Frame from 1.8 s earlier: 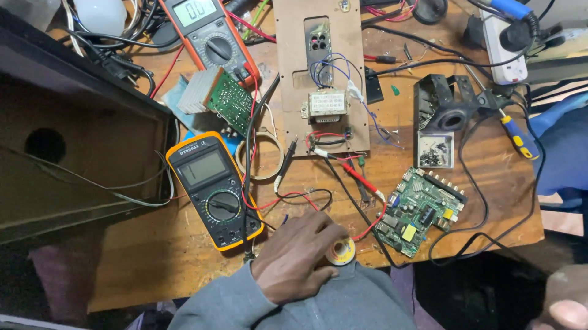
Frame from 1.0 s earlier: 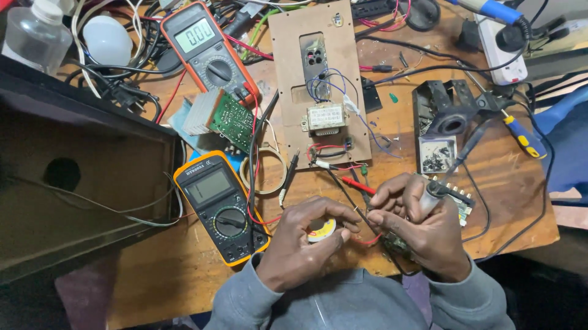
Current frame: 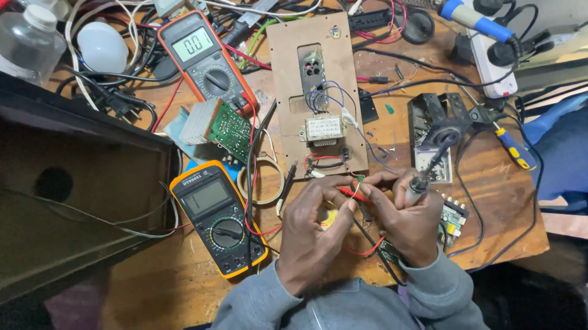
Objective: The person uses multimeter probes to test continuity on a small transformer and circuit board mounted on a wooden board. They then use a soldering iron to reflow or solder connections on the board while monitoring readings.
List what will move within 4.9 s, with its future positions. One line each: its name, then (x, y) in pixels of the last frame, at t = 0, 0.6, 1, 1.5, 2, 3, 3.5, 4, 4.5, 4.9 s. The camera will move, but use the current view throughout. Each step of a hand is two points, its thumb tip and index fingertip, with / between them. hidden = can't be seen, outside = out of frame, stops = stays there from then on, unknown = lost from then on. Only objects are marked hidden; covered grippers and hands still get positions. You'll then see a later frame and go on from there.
solder wire spool: (328, 218) (311, 227) (300, 228) (299, 227) (298, 227) (299, 227) (309, 226) (326, 205) stops
soldering iron with clear handle: (418, 186) (420, 196) (421, 217) (406, 217) (404, 218) (403, 217) (418, 211) (417, 204) stops
left hand: (352, 204)/(345, 210) (338, 214)/(334, 222) (330, 216)/(324, 223) (330, 216)/(322, 224) (329, 216)/(324, 223) (329, 218)/(322, 225) (337, 217)/(329, 225) (357, 193)/(353, 198) stops
right hand: (366, 188)/(398, 206) (393, 207)/(408, 191) (420, 228)/(427, 207) (414, 222)/(408, 210) (413, 222)/(408, 211) (412, 223)/(408, 212) (429, 214)/(423, 206) (428, 211)/(423, 202) stops

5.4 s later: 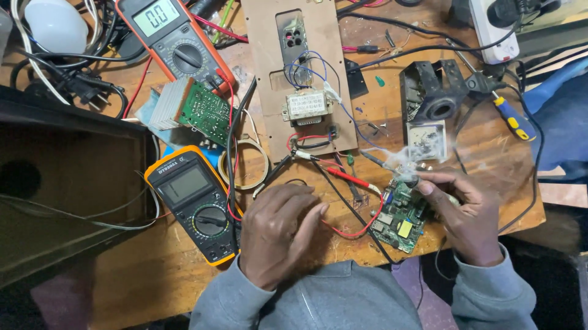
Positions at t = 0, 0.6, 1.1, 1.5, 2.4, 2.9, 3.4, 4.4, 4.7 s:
soldering iron with clear handle: (413, 181) (416, 184) (409, 182) (403, 184) (391, 184) (390, 185) (393, 186) (489, 156) (464, 143)
left hand: (321, 201)/(316, 197) (331, 170)/(324, 174) (349, 171)/(335, 180) (330, 174)/(319, 179) (326, 169)/(315, 178) stops
right hand: (424, 184)/(421, 176) (426, 188)/(421, 179) (418, 186)/(414, 177) (414, 189)/(411, 179) (399, 188)/(398, 179) (399, 188)/(398, 178) (401, 192)/(403, 179) (494, 156)/(508, 154) (468, 150)/(479, 137)

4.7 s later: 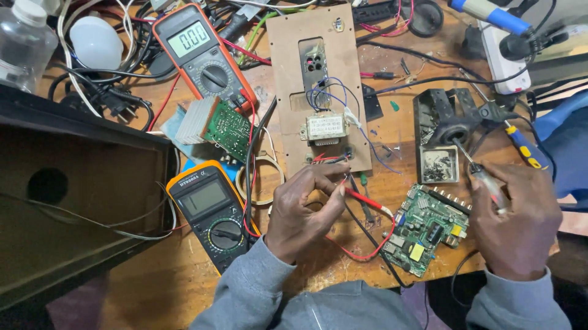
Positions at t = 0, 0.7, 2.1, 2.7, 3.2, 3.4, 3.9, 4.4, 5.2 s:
soldering iron with clear handle: (478, 171) (502, 179) (405, 213) (520, 182) (489, 166) (465, 158) (458, 152) (457, 151) (458, 158)
right hand: (482, 177)/(492, 165) (509, 185)/(524, 188) (417, 224)/(423, 214) (529, 198)/(537, 187) (496, 177)/(507, 170) (469, 171)/(476, 155) (457, 172)/(470, 158) (449, 173)/(458, 164) (393, 190)/(389, 191)

